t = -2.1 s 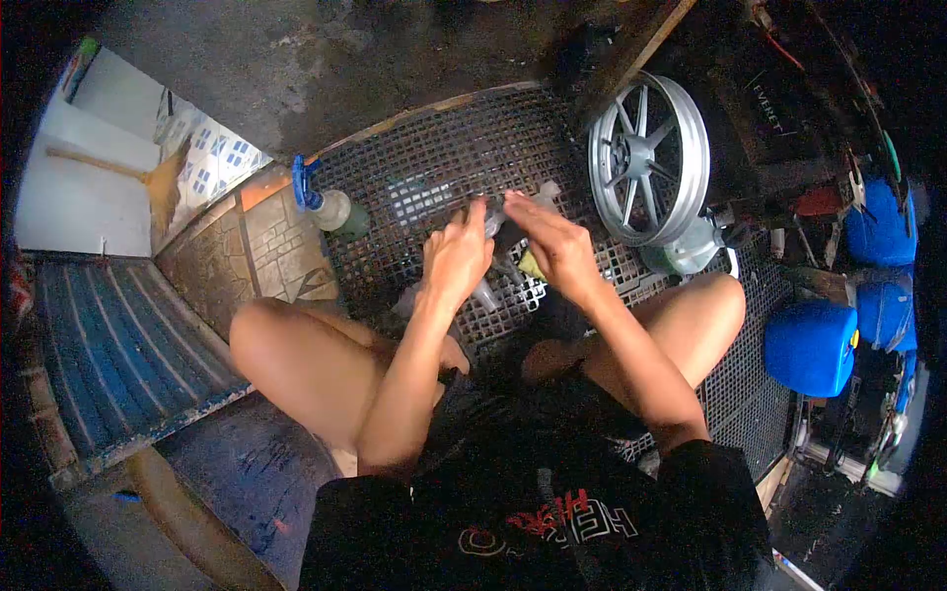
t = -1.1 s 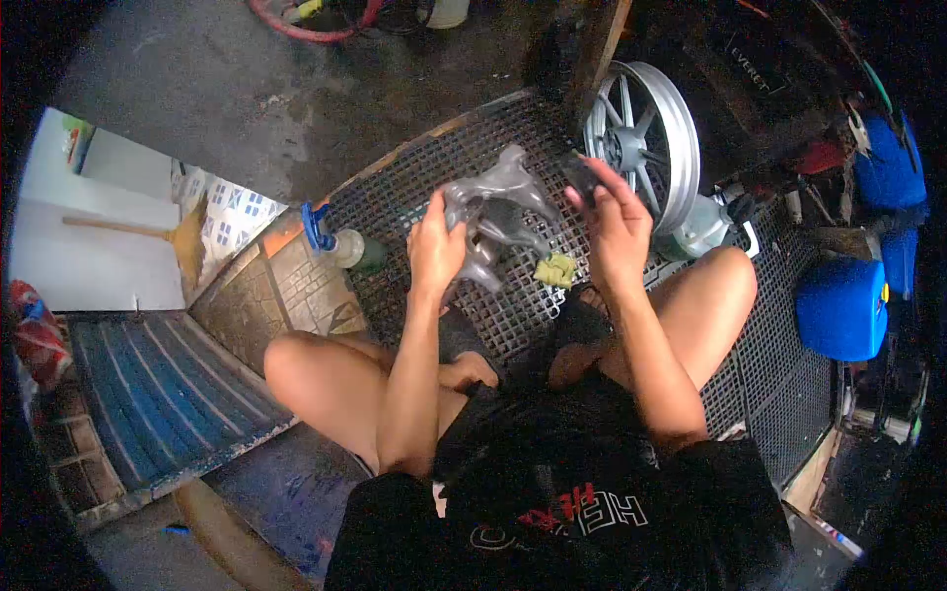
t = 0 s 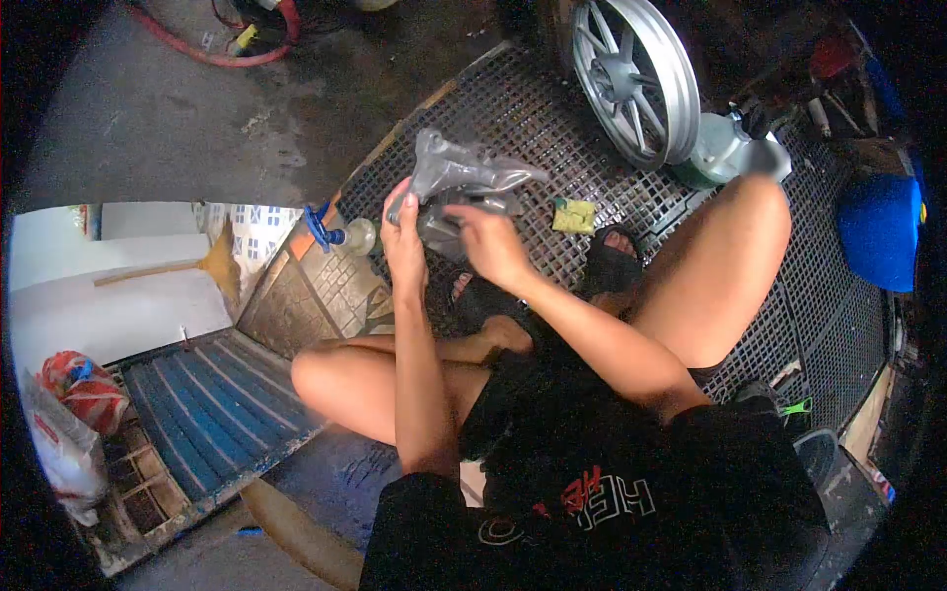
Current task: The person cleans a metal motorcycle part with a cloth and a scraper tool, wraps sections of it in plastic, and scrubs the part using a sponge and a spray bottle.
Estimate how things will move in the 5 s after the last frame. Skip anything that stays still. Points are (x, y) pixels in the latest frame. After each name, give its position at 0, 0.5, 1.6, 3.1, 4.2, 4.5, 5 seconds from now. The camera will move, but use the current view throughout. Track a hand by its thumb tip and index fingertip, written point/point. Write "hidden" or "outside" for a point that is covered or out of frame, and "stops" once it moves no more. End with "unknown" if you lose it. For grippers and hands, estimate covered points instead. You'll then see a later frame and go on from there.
grey cast metal motorcycle part: (456, 185) (457, 181) (449, 179) (461, 170) (488, 192) (464, 209) (452, 213)
small dark sandpaper piece: (448, 219) (473, 191) (475, 200) (504, 224) hidden hidden hidden
left hand: (410, 195)/(411, 182) (407, 185)/(418, 186) (402, 187)/(407, 191) (423, 163)/(419, 169) (460, 204)/(433, 215) (439, 217)/(420, 232) (436, 218)/(416, 233)
right hand: (469, 231)/(452, 210) (485, 202)/(469, 189) (504, 220)/(480, 204) (500, 228)/(502, 217) (535, 195)/(523, 172) (506, 221)/(481, 201) (502, 214)/(475, 199)

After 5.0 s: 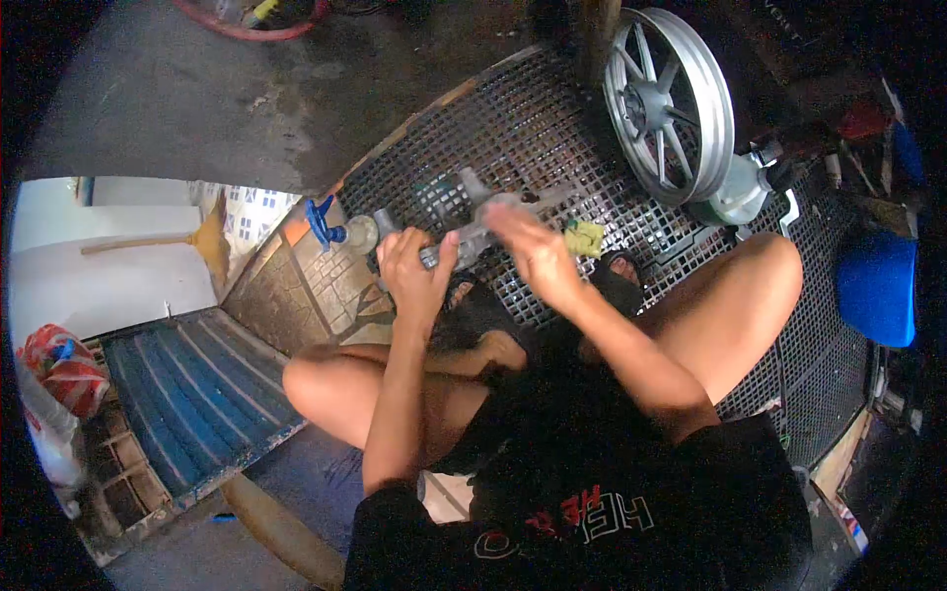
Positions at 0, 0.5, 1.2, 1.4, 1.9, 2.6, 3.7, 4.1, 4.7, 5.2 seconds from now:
grey cast metal motorcycle part: (471, 233) (486, 224) (489, 221) (489, 219) (492, 217) (487, 216) (465, 229) (473, 226) (493, 219) (494, 221)
right hand: (521, 239)/(496, 221) (544, 224)/(521, 197) (550, 223)/(529, 199) (558, 216)/(539, 192) (564, 215)/(545, 186) (564, 213)/(549, 181) (516, 235)/(490, 205) (527, 224)/(500, 196) (562, 228)/(544, 196) (562, 226)/(540, 194)

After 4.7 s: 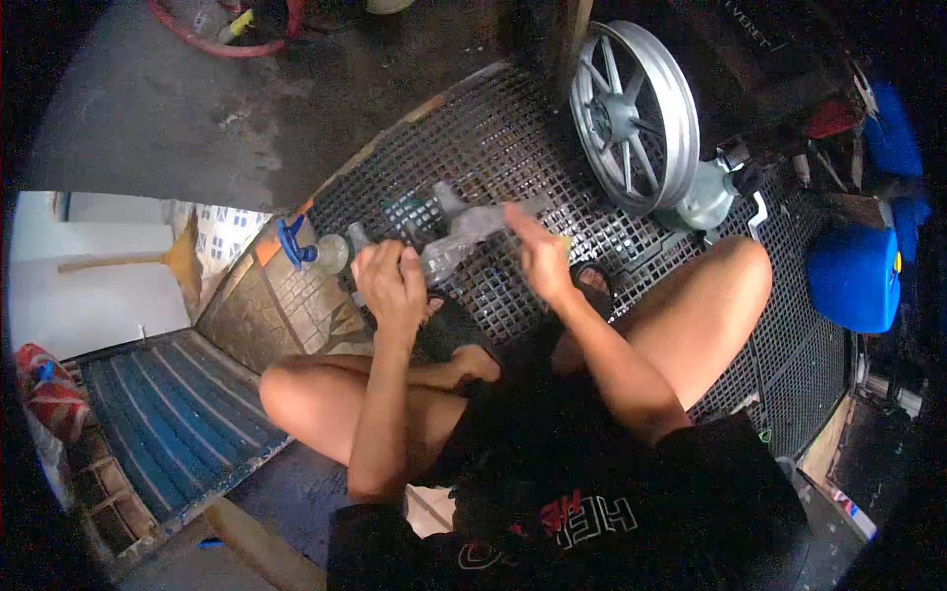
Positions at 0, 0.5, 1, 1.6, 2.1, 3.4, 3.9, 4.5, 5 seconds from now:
grey cast metal motorcycle part: (462, 236) (462, 238) (462, 243) (454, 248) (472, 232) (447, 269) (439, 262) (438, 254) (443, 255)
left hand: (414, 249)/(406, 258) (415, 247)/(408, 253) (422, 250)/(411, 260) (418, 248)/(407, 261) (422, 246)/(410, 255) (403, 243)/(364, 218) (390, 233)/(358, 218) (384, 227)/(356, 210) (400, 232)/(370, 210)
right hand: (530, 242)/(512, 211) (530, 240)/(508, 209) (531, 246)/(509, 216) (501, 257)/(473, 230) (545, 234)/(534, 206) (512, 300)/(495, 276) (512, 290)/(493, 263) (541, 284)/(521, 269) (500, 277)/(489, 266)

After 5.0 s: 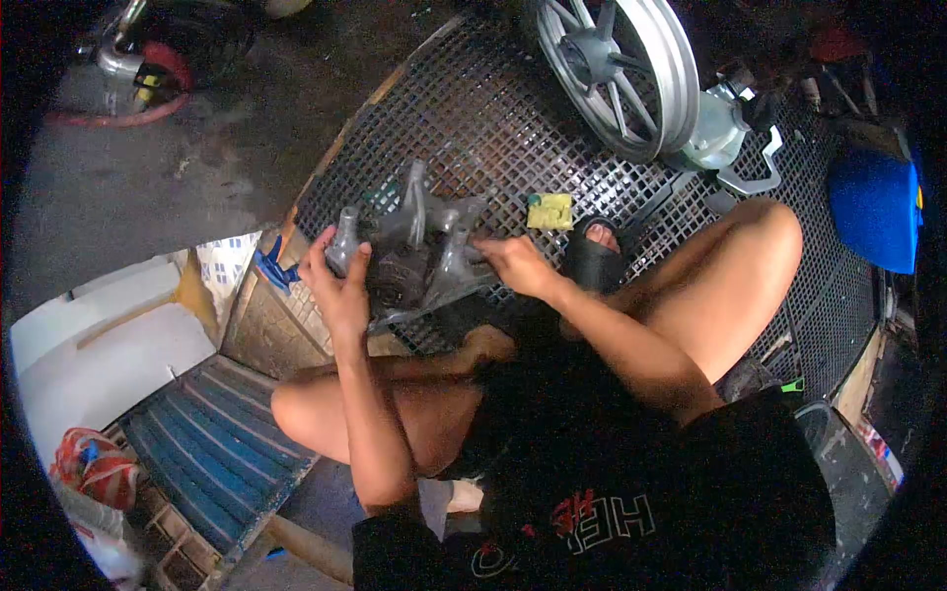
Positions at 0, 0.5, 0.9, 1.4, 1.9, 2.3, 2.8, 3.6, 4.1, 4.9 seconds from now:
grey cast metal motorcycle part: (420, 257) (417, 263) (410, 262) (352, 273) (339, 360) (350, 387) (364, 394) (374, 365) (386, 379) (416, 377)
small dark sandpaper piece: (473, 251) (467, 246) (433, 246) hidden hidden hidden (530, 216) (535, 198) (537, 187) hidden
left hand: (367, 245)/(331, 229) (372, 257)/(330, 242) (362, 286)/(340, 249) (298, 363)/(242, 335) (306, 444)/(240, 459) (327, 454)/(261, 475) (339, 458)/(271, 485) (349, 461)/(294, 495) (369, 468)/(305, 504) (390, 449)/(357, 484)
right hand: (494, 258)/(480, 247) (478, 253)/(476, 252) (471, 266)/(441, 252) (504, 242)/(471, 228) (535, 240)/(508, 220) (531, 250)/(499, 226) (543, 215)/(526, 194) (526, 230)/(512, 216) (545, 184)/(529, 169) (512, 159)/(498, 151)

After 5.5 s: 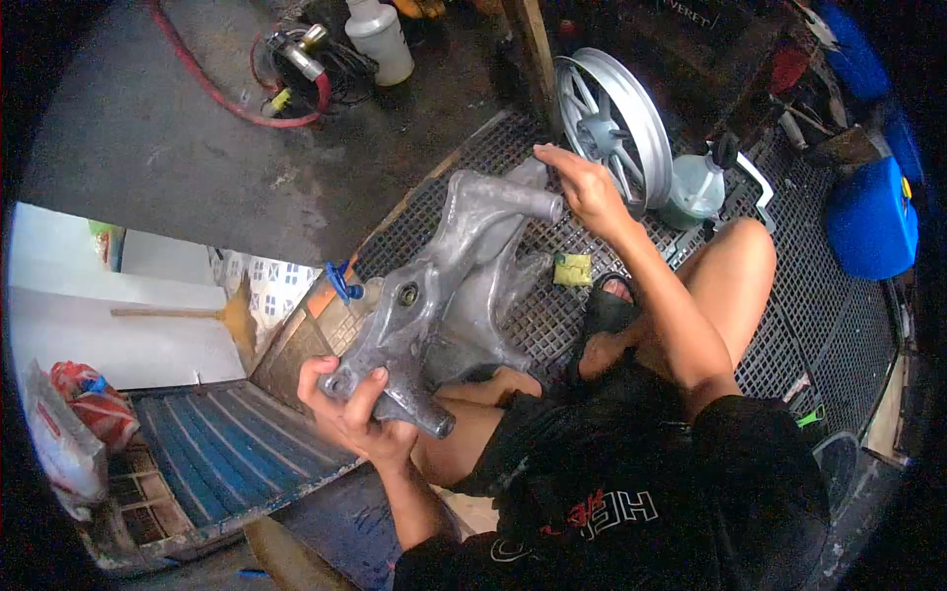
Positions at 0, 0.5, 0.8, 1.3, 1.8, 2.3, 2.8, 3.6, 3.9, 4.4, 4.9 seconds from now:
grey cast metal motorcycle part: (451, 284) (448, 281) (439, 267) (428, 272) (428, 283) (417, 285) (432, 287) (445, 278) (436, 310) (440, 278) (467, 272)
small dark sandpaper piece: hidden (514, 206) (496, 208) (486, 232) (464, 276) (433, 295) (463, 298) hidden hidden hidden (537, 229)
left hand: (410, 375)/(372, 371) (417, 352)/(371, 333) (419, 350)/(382, 323) (417, 359)/(377, 330) (429, 356)/(391, 326) (421, 349)/(379, 323) (425, 349)/(359, 338) (444, 353)/(358, 360) (449, 351)/(362, 355) (418, 330)/(340, 306) (434, 307)/(408, 278)
right hand: (567, 172)/(542, 152) (515, 193)/(497, 179) (512, 208)/(504, 181) (504, 228)/(482, 207) (488, 269)/(452, 226) (456, 291)/(412, 260) (485, 290)/(435, 271) (453, 326)/(382, 304) (497, 305)/(444, 279) (488, 285)/(452, 274) (551, 228)/(542, 215)

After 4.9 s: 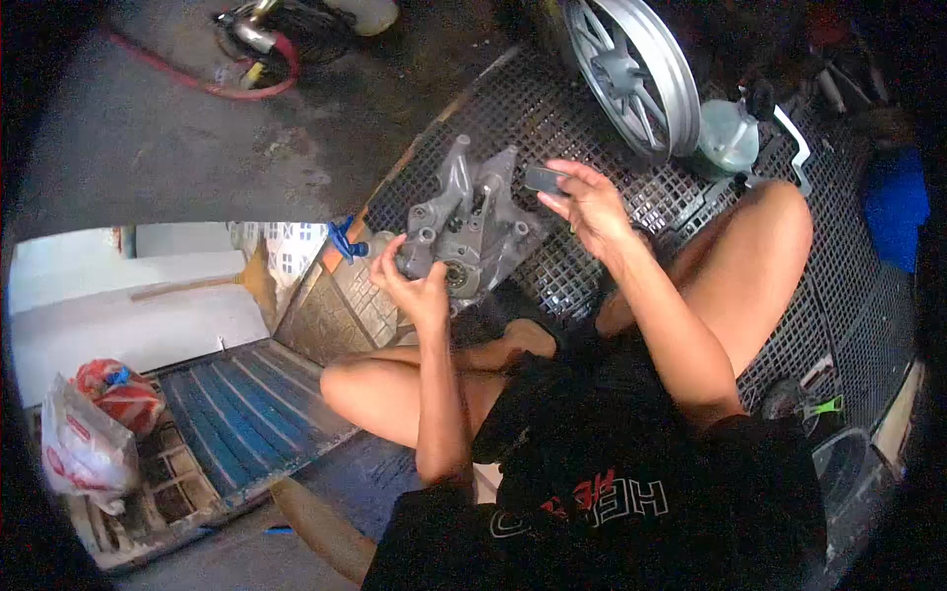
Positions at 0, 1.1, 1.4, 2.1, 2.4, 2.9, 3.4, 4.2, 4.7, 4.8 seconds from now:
grey cast metal motorcycle part: (466, 229) (464, 209) (455, 214) (457, 220) (458, 217) (448, 218) (448, 216) (455, 207) stops
small dark sandpaper piece: (543, 180) (480, 210) (473, 240) (483, 260) (480, 260) hidden hidden hidden hidden hidden
left hand: (432, 268)/(402, 240) (434, 248)/(423, 223) (430, 243)/(424, 216) (436, 242)/(424, 222) (444, 237)/(423, 220) (448, 237)/(421, 222) (449, 238)/(423, 218) (444, 237)/(423, 217) stops
right hand: (558, 179)/(549, 164) (468, 232)/(463, 221) (467, 240)/(460, 228) (490, 258)/(475, 259) (486, 263)/(473, 257) (519, 249)/(513, 251) (491, 204)/(507, 206) (484, 235)/(496, 240) (486, 245)/(488, 245) (483, 245)/(486, 245)

